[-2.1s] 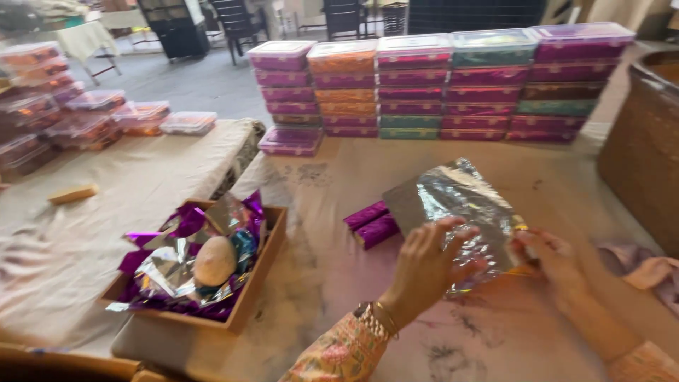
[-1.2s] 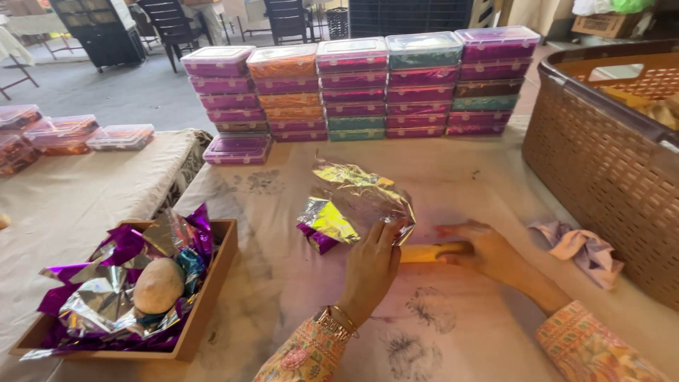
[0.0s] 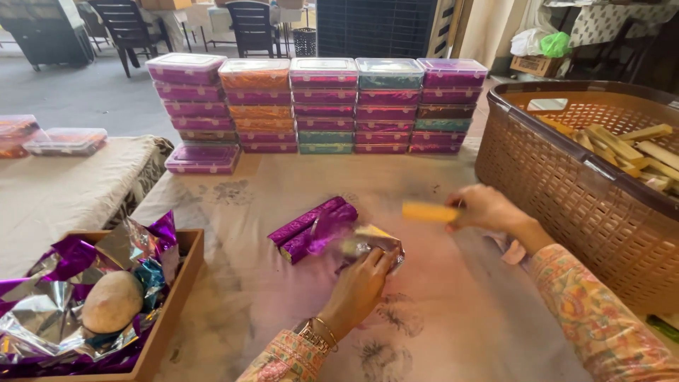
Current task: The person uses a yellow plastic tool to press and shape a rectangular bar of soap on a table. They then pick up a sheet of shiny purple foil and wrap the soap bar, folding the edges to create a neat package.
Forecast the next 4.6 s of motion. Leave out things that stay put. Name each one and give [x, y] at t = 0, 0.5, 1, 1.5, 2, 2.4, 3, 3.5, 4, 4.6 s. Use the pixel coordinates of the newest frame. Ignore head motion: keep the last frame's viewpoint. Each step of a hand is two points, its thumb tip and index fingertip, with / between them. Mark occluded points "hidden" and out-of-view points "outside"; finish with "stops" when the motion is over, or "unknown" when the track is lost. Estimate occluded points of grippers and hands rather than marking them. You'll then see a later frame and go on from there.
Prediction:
purple and silver foil sheet: [355, 242] [370, 244] [376, 236] [381, 240] [382, 249] [382, 248] [395, 228] [396, 223] [401, 243] [401, 240]
yellow rectangular bar: [432, 212] [395, 243] [414, 266] [408, 278] [416, 289] [416, 282] [410, 260] [404, 251] [401, 247] [407, 266]
left hand: [379, 276]/[395, 250] [406, 293]/[405, 286] [407, 276]/[406, 265] [397, 278]/[392, 255] [396, 303]/[398, 259] [397, 300]/[390, 280] [391, 280]/[383, 251] [386, 273]/[374, 253] [384, 269]/[368, 248] [386, 280]/[377, 254]
right hand: [448, 232]/[447, 210] [410, 268]/[406, 245] [411, 283]/[405, 259] [408, 294]/[397, 273] [423, 256]/[428, 247] [418, 262]/[424, 262] [428, 241]/[423, 237] [433, 233]/[422, 232] [431, 261]/[421, 241] [435, 252]/[431, 218]

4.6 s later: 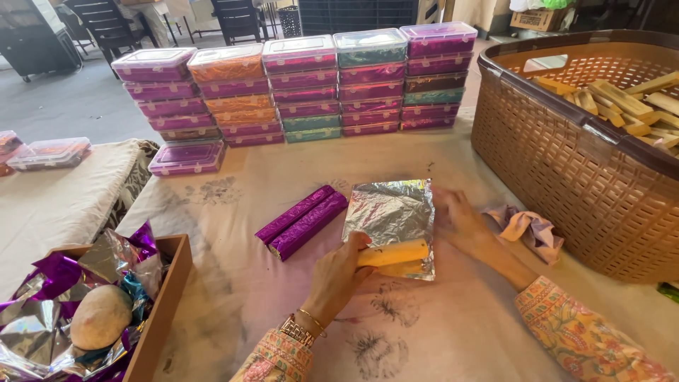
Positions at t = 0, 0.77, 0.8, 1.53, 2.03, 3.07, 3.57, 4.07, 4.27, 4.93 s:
purple and silver foil sheet: [390, 223] [388, 215] [388, 216] [393, 234] [390, 232] [388, 229] [388, 229] [388, 229] [389, 227] [387, 240]
left hand: [375, 267]/[364, 241] [372, 267]/[359, 234] [372, 265]/[357, 231] [362, 271]/[346, 230] [349, 270]/[347, 235] unknown
right hand: [425, 233]/[420, 198] [402, 268]/[390, 242] [403, 266]/[391, 240] [410, 266]/[398, 244] [404, 268]/[394, 246] [400, 272]/[393, 250] [399, 272]/[391, 249] [398, 272]/[390, 249] [399, 272]/[392, 249] [409, 272]/[403, 255]

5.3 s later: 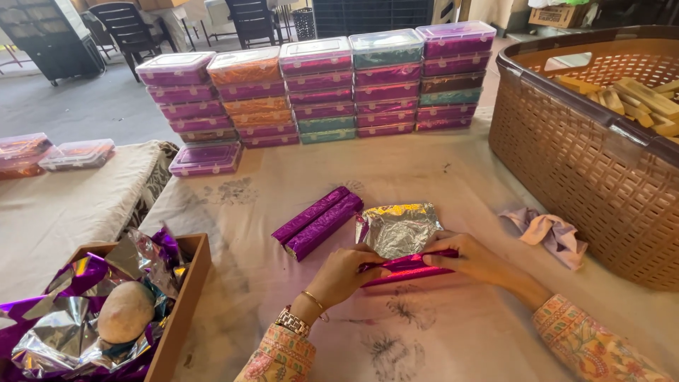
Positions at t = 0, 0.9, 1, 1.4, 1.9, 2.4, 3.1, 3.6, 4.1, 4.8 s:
right hand: [426, 262]/[419, 259] [426, 259]/[420, 258] [426, 257]/[420, 257] [426, 251]/[415, 247] [425, 252]/[413, 247] [424, 253]/[413, 249] [416, 280]/[401, 255] [422, 278]/[405, 258] [422, 273]/[412, 256] [424, 273]/[413, 249]

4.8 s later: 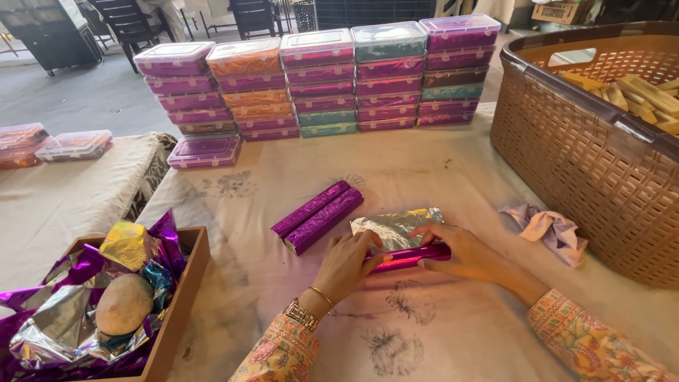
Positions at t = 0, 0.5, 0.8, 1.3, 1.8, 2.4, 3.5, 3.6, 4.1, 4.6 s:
left hand: [387, 256]/[376, 250] [387, 272]/[378, 253] [385, 266]/[376, 247] [382, 267]/[371, 246] [380, 264]/[368, 239] [378, 260]/[367, 248] [373, 252]/[360, 253] [373, 253]/[360, 255] [376, 252]/[365, 243] [373, 252]/[373, 245]
right hand: [425, 266]/[415, 242] [426, 262]/[417, 244] [429, 259]/[418, 237] [427, 258]/[421, 237] [431, 256]/[423, 230] [432, 254]/[424, 236] [432, 246]/[429, 239] [432, 246]/[428, 239] [432, 245]/[428, 237] [431, 239]/[430, 231]

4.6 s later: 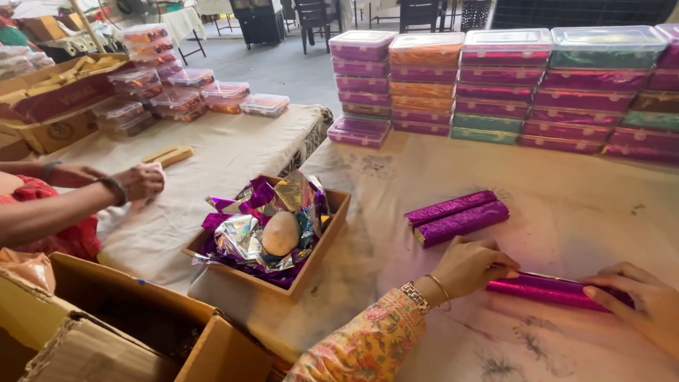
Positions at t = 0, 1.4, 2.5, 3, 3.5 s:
purple and silver foil sheet: [552, 291] [557, 286] [485, 234] [484, 231] [465, 235]
left hand: [512, 275]/[513, 268] [530, 297]/[519, 275] [468, 246]/[458, 234] [469, 243]/[463, 228] [499, 257]/[491, 243]
right hand: [587, 289]/[588, 280] [582, 298]/[589, 274] [594, 298]/[590, 278] outside outside

